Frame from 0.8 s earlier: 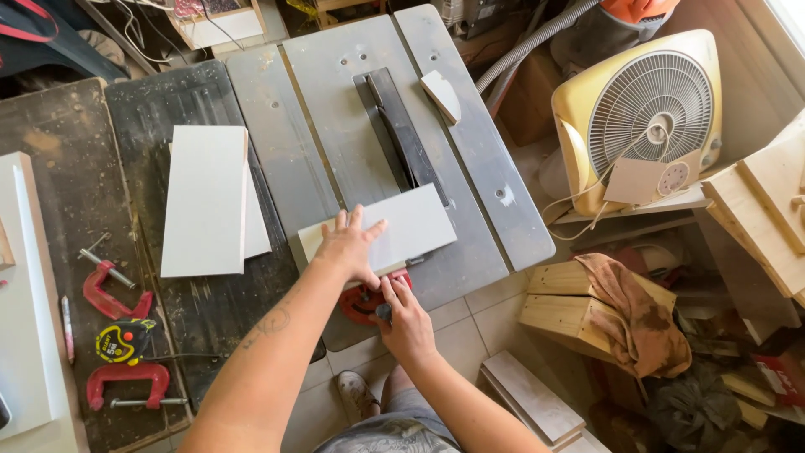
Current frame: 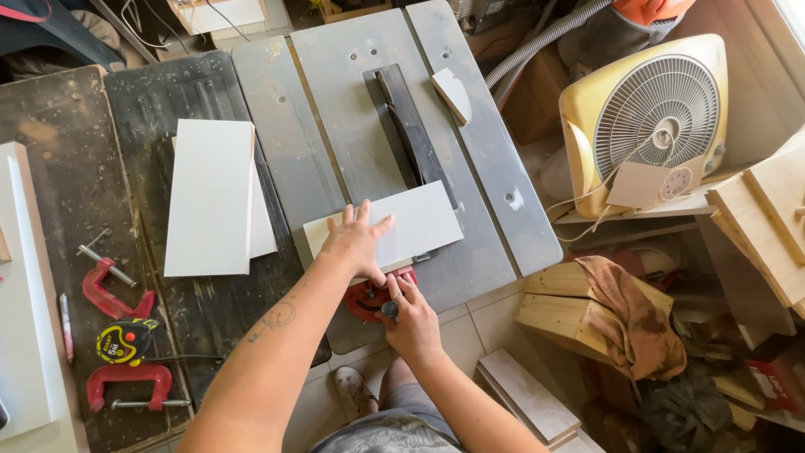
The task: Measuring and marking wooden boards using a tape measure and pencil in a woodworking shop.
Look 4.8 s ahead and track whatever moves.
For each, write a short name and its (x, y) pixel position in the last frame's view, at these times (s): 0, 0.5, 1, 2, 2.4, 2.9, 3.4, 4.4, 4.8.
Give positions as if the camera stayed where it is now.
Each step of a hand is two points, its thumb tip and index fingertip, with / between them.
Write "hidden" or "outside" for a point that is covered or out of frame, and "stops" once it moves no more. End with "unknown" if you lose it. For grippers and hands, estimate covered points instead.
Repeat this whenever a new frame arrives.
white rectangular wooden board: (385, 230) (384, 227) (379, 215) (371, 196) (369, 191) (367, 184) (365, 180) (351, 166) (348, 167)
red miter gauge: (376, 296) (374, 291) (369, 278) (363, 256) (360, 250) (358, 243) (356, 237) (351, 217) (354, 218)
left hand: (383, 283)/(390, 220) (382, 277)/(389, 215) (378, 266)/(385, 205) (369, 243)/(377, 186) (367, 238)/(375, 181) (365, 233)/(373, 175) (363, 226)/(372, 170) (360, 213)/(366, 156) (364, 220)/(362, 160)
right hand: (376, 316)/(390, 278) (374, 310)/(388, 272) (371, 300)/(385, 261) (362, 279)/(376, 240) (360, 274)/(374, 235) (358, 268)/(372, 229) (357, 263)/(370, 224) (356, 250)/(369, 208) (499, 233)/(498, 228)

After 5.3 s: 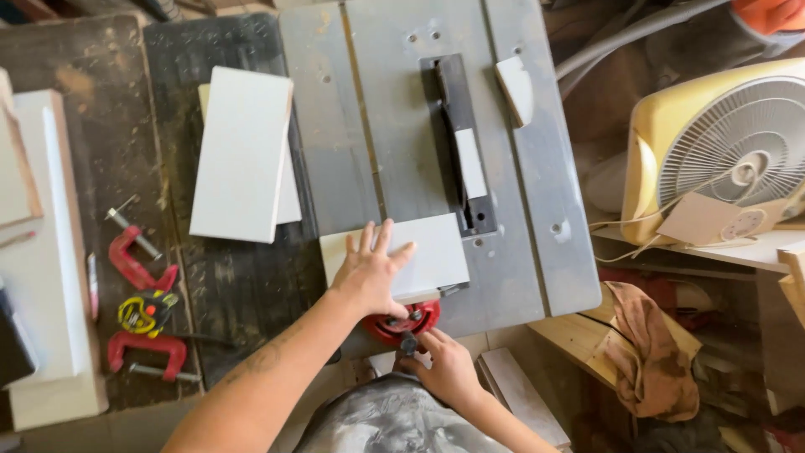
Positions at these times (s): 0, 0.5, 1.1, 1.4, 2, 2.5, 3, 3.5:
white rectangular wooden board: (396, 259) (390, 261) (284, 297) (134, 305) (7, 138) (42, 124) outside outside
red miter gauge: (402, 318) (402, 319) (359, 344) (344, 345) hidden hidden hidden hidden
small white wooden board: (14, 157) (14, 157) (14, 157) (14, 157) (14, 157) (15, 137) outside outside
left hand: (411, 318)/(414, 241) (373, 265)/(357, 233) (240, 337)/(240, 335) (89, 354)/(97, 326) outside (26, 160)/(7, 143) outside outside
right hand: (405, 358)/(412, 337) (423, 346)/(425, 346) (359, 358)/(363, 352) (185, 324)/(185, 308) (39, 156)/(65, 134) (65, 144)/(94, 127) (2, 191)/outside outside

